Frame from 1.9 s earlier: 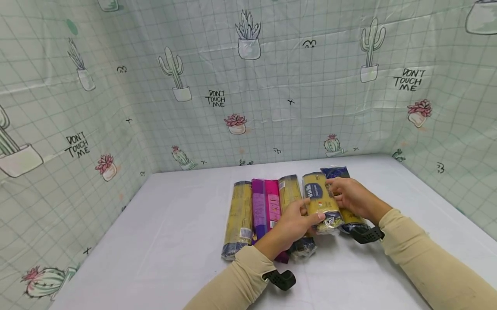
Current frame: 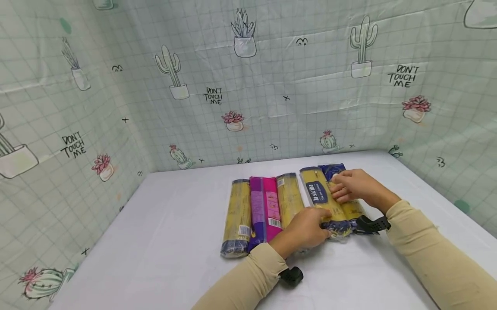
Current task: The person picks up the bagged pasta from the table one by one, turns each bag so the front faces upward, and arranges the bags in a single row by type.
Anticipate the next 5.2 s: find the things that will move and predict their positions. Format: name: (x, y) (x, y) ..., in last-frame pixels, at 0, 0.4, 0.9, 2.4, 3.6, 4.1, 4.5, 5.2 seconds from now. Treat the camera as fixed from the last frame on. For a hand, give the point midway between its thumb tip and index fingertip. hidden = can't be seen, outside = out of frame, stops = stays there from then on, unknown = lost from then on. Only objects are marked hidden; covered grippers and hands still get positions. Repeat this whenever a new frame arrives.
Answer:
left hand: (333, 222) (332, 220) (320, 213) (296, 237) (295, 236) (296, 239) (297, 237) (298, 235)
right hand: (332, 180) (330, 180) (327, 178) (297, 184) (296, 195) (298, 195) (299, 193) (301, 189)

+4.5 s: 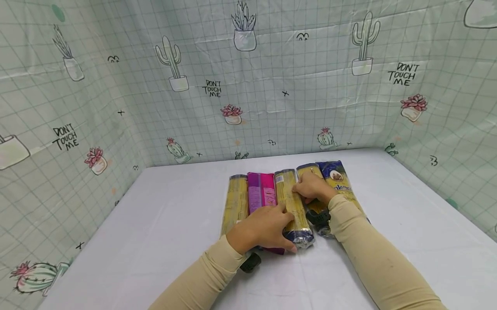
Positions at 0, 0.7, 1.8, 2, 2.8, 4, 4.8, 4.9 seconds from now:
yellow spaghetti bag with navy label: (293, 207) (296, 206) (296, 202) (297, 200) (296, 189) (302, 173) (303, 167) (302, 166)
left hand: (295, 234) (297, 233) (297, 228) (299, 227) (296, 213) (299, 198) (296, 188) (293, 185)
right hand: (297, 191) (299, 186) (300, 181) (302, 180) (302, 168) (307, 154) (302, 146) (302, 146)

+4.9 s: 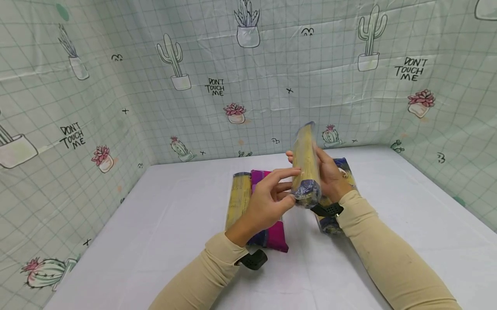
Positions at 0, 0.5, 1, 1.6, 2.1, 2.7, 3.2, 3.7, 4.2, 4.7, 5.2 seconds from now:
yellow spaghetti bag with navy label: (307, 164) (307, 160) (309, 161) (306, 163) (301, 161) (301, 155) (299, 159) (302, 162) (302, 164) (300, 169) (300, 177)
left hand: (298, 184) (293, 178) (295, 185) (301, 194) (296, 199) (295, 190) (296, 186) (300, 188) (303, 195) (303, 195) (305, 198)
right hand: (306, 144) (311, 141) (313, 141) (305, 144) (305, 141) (312, 133) (309, 139) (309, 140) (308, 143) (307, 146) (305, 155)

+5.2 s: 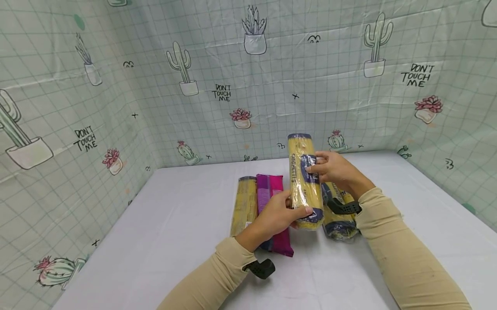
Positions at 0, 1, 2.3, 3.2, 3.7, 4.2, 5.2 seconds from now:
yellow spaghetti bag with navy label: (305, 181) (306, 189) (308, 196) (310, 202) (311, 204) stops
left hand: (311, 203) (314, 208) (312, 212) (313, 216) (313, 218) (313, 221) (287, 201)
right hand: (311, 160) (309, 168) (313, 174) (316, 180) (314, 181) (317, 178) (309, 180)

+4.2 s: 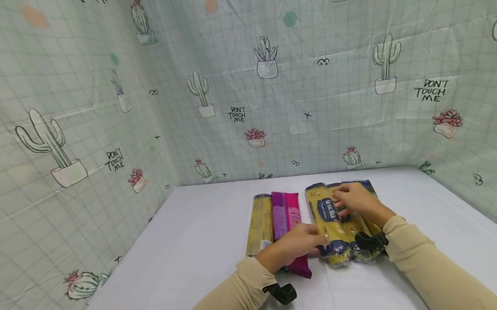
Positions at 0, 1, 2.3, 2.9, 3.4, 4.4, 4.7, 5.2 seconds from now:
left hand: (329, 238) (302, 217) (290, 226) (289, 237) (292, 241) (294, 249) stops
right hand: (332, 193) (324, 195) (308, 197) (299, 198) (294, 200) (294, 200) (295, 205) (294, 211)

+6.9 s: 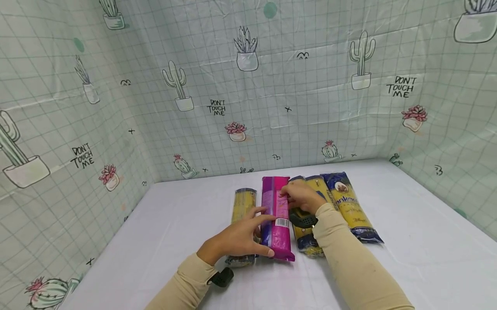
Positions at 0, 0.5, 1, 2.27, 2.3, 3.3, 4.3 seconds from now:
pink and purple pasta bag: (276, 217) (277, 212) (277, 206) (276, 192) (275, 192) (273, 185) (274, 185)
left hand: (278, 232) (279, 230) (278, 225) (278, 216) (278, 216) (271, 204) (271, 203)
right hand: (282, 193) (285, 187) (285, 180) (282, 169) (282, 169) (277, 167) (282, 164)

